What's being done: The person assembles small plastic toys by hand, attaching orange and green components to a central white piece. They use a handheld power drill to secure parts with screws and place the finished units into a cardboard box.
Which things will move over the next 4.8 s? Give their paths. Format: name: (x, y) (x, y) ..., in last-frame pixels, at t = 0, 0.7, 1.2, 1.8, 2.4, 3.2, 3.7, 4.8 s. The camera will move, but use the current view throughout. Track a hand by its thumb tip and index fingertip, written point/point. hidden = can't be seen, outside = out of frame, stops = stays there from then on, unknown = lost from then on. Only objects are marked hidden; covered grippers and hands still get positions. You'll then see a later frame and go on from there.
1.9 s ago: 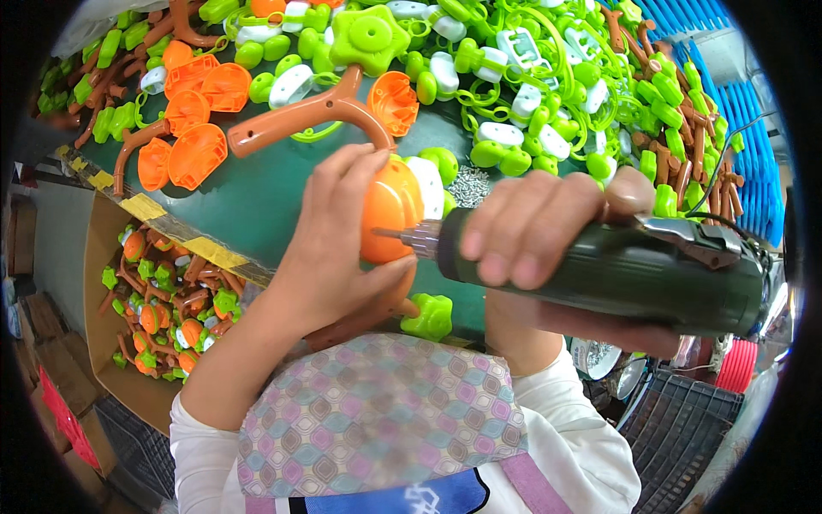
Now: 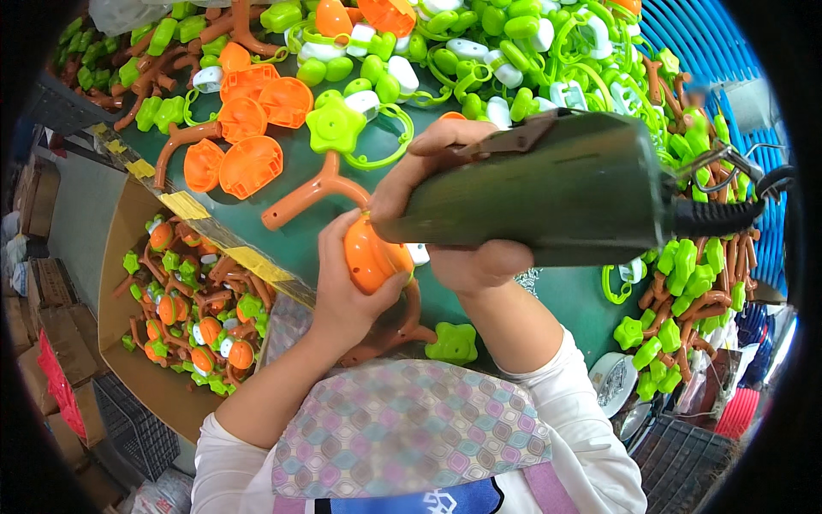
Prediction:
dark green electric screwdriver: (527, 190) (625, 295) (643, 273) (627, 256) stops
assembled orange toy with brown branches: (376, 253) (379, 253) (143, 318) hidden hidden hidden hidden hidden
green ring with white eye piece: (374, 126) (374, 126) (374, 126) (349, 132) (367, 207) (363, 208) stops
brown branch with green star: (177, 136) (177, 136) (177, 136) (185, 138) (208, 319) (285, 240) (289, 223) (275, 233)
left hand: (401, 280)/(358, 215) (414, 287)/(344, 215) (129, 326)/(114, 330) (169, 164)/(164, 152) (223, 282)/(224, 257) (321, 235)/(324, 210) (330, 266)/(341, 252) (345, 269)/(350, 253)
right hand: (553, 305)/(428, 146) (656, 395)/(630, 186) (652, 263)/(674, 266) (385, 182)/(380, 174) (378, 272)/(379, 257) (369, 279)/(365, 267) (578, 282)/(586, 269) (721, 271)/(742, 267)

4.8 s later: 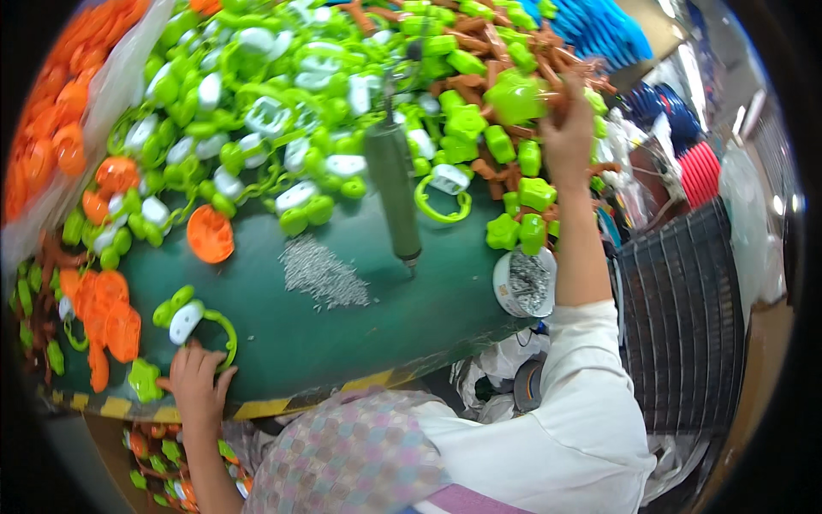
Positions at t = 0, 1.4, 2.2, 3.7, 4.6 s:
green ring with white eye piece: (197, 328) (212, 319) (203, 318) (217, 344) (211, 318)
brown branch with green star: (162, 382) (154, 378) (162, 378) (148, 366) (157, 360)
brown branch with green star: (546, 100) (249, 298) (249, 298) (274, 378) (289, 374)
orange plastic face shell with holes: (211, 234) (181, 262) (191, 242) (191, 242) (198, 343)
smooth orange plastic shell: (122, 332) (122, 332) (226, 312) (224, 368) (224, 355)
left hand: (229, 372)/(220, 360) (188, 341)/(168, 326) (208, 363)/(200, 346) (194, 387)/(193, 359) (210, 371)/(196, 336)
right hand: (548, 104)/(565, 80) (216, 277)/(212, 271) (237, 347)/(230, 334) (276, 333)/(264, 329) (225, 380)/(183, 306)

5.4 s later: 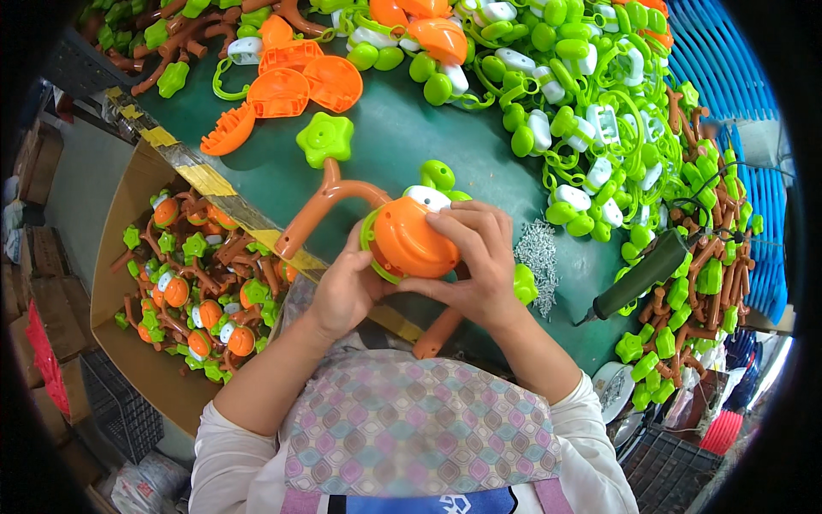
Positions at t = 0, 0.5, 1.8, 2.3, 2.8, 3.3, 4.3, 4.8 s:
dark green electric screwdriver: (640, 275) (640, 275) (640, 275) (640, 275) (640, 275) (640, 275) (643, 312) (616, 318)
green ring with white eye piece: (421, 200) (423, 197) (417, 217) (451, 227) (455, 225) (473, 227) (486, 242) (491, 235)
brown branch with green star: (331, 190) (334, 185) (365, 150) (403, 156) (402, 157) (422, 163) (440, 169) (441, 169)
brown branch with green star: (447, 321) (444, 325) (405, 315) (428, 321) (431, 319) (446, 325) (457, 330) (453, 330)
orange plastic face shell with holes: (414, 238) (408, 242) (388, 229) (422, 236) (425, 236) (441, 242) (458, 249) (457, 248)
left hand: (369, 245)/(387, 207) (411, 253)/(393, 206) (382, 213)/(377, 190) (423, 223)/(407, 195) (425, 226)/(410, 197) (449, 238)/(431, 203) (467, 242)/(444, 209) (469, 242)/(447, 209)
right hand: (407, 285)/(428, 216) (407, 292)/(433, 236) (486, 249)/(486, 242) (508, 238)/(508, 232) (498, 260)/(500, 253) (455, 282)/(466, 272) (659, 382)/(632, 261) (618, 325)/(541, 247)

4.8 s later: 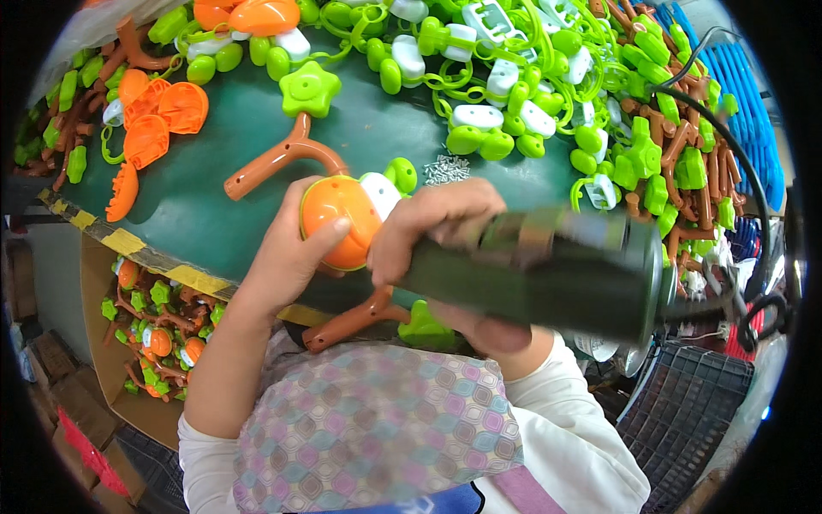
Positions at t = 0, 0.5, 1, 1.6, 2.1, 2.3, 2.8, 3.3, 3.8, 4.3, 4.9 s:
dark green electric screwdriver: (527, 272) (573, 222) (622, 238) (611, 218) (566, 164) (525, 147) (567, 175) (475, 167) (637, 145) (587, 131) (589, 148)
green ring with white eye piece: (380, 193) (386, 196) (387, 194) (385, 193) (377, 184) (367, 176) (379, 178) (375, 185) (371, 191) (375, 189) (375, 181)
brown branch with green star: (378, 308) (384, 302) (389, 302) (386, 302) (385, 301) (386, 301) (392, 296) (397, 297) (370, 300) (380, 293) (379, 294)
orange plastic face shell with holes: (340, 222) (346, 213) (357, 229) (352, 215) (351, 218) (353, 220) (350, 219) (343, 214) (337, 209) (347, 219) (353, 220)
left hand: (346, 212)/(329, 181) (342, 225)/(324, 169) (391, 256)/(396, 223) (364, 235)/(366, 216) (356, 225)/(342, 211) (358, 223)/(345, 208) (346, 224)/(340, 207) (373, 259)/(344, 177) (358, 248)/(319, 160) (356, 201)/(347, 182) (359, 195)/(355, 185)
right hand: (492, 306)/(396, 198) (594, 281)/(508, 164) (682, 329)/(642, 152) (678, 316)/(614, 113) (600, 250)/(437, 105) (567, 240)/(384, 136) (664, 318)/(517, 41) (554, 323)/(307, 175) (715, 259)/(615, 29) (624, 184)/(539, 71) (669, 247)/(552, 46)

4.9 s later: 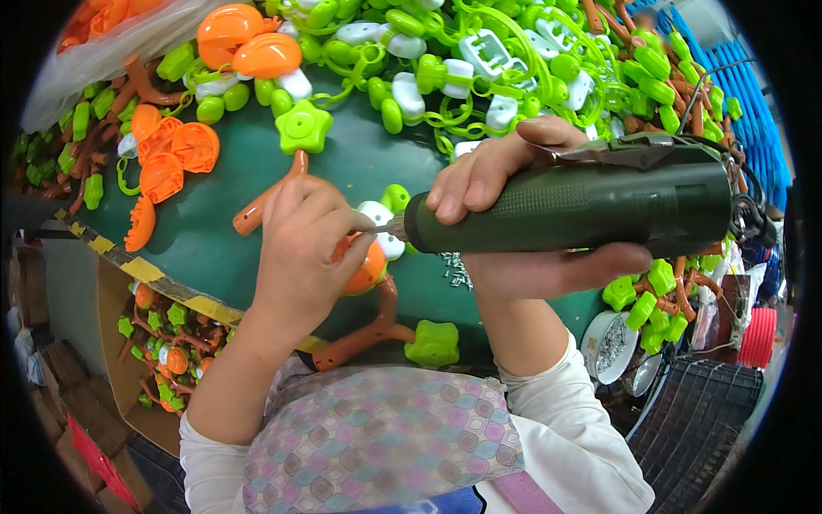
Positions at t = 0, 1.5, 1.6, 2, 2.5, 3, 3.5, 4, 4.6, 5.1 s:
dark green electric screwdriver: (572, 203) (447, 128) (448, 126) (633, 204) (622, 210) (613, 218) stops
green ring with white eye piece: (379, 224) (395, 241) (395, 240) (390, 230) (118, 334) hidden hidden hidden hidden hidden
brown branch with green star: (297, 177) (303, 182) (303, 181) (302, 189) (111, 381) hidden hidden hidden hidden hidden
brown branch with green star: (384, 329) (388, 331) (388, 331) (393, 332) (170, 344) hidden hidden hidden hidden hidden
orange plastic face shell with holes: (360, 261) (354, 255) (354, 254) (362, 251) (128, 362) hidden hidden hidden hidden hidden
green ring with white eye piece: (127, 157) (127, 157) (127, 157) (127, 157) (127, 157) (127, 157) (118, 144) (254, 209) (298, 218) (306, 204)
brown branch with green star: (144, 89) (144, 89) (144, 89) (144, 89) (144, 89) (144, 89) (144, 89) (144, 89) (120, 116) (234, 247)
left hand: (365, 237)/(360, 229) (371, 260)/(341, 213) (372, 259)/(340, 212) (393, 290)/(340, 213) (127, 352)/(114, 356) (109, 245)/(101, 240) (122, 184)/(118, 179) (223, 218)/(211, 201) (86, 124)/(77, 114) (244, 326)/(227, 317)
right hand: (656, 288)/(535, 100) (461, 192)/(323, 120) (466, 183)/(330, 111) (675, 245)/(623, 145) (643, 195)/(651, 191) (342, 207)/(326, 176) (255, 230)/(234, 205) (303, 268)/(293, 250) (330, 275)/(319, 269) (331, 265)/(325, 258)

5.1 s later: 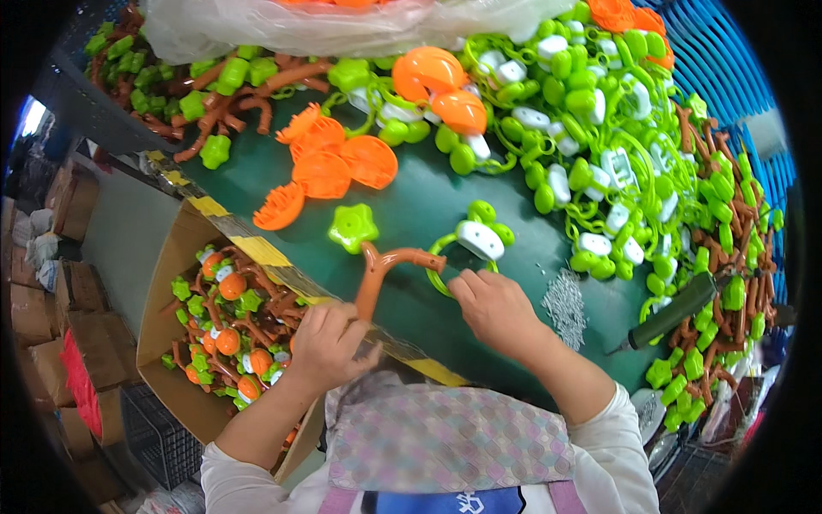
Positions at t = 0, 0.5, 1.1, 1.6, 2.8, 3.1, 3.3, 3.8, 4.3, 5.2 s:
green ring with white eye piece: (471, 251) (490, 240) (488, 235) (474, 258) (469, 264) (469, 264) (469, 264) (469, 264) (432, 256) (434, 250)
brown branch with green star: (378, 263) (382, 254) (362, 270) (394, 260) (421, 263) (421, 263) (404, 262) (374, 260) (354, 259) (357, 257)
brown branch with green star: hidden hidden hidden hidden (529, 155) (448, 322) (448, 314) (493, 289) (519, 282) (537, 269)
left hand: (368, 336)/(363, 324) (402, 255)/(407, 222) (383, 269)/(391, 251) (401, 275)/(418, 246) (432, 247)/(413, 175) (426, 323)/(426, 277) (420, 342)/(424, 315) (450, 323)/(442, 285) (422, 299)/(423, 283) (426, 303)/(423, 290)
right hand: (465, 305)/(464, 297) (477, 293)/(476, 280) (453, 287)/(459, 279) (455, 310)/(449, 297) (592, 194)/(553, 163) (474, 333)/(441, 327) (455, 335)/(456, 317) (516, 300)/(487, 272) (512, 293)/(510, 270) (523, 276)/(525, 254)

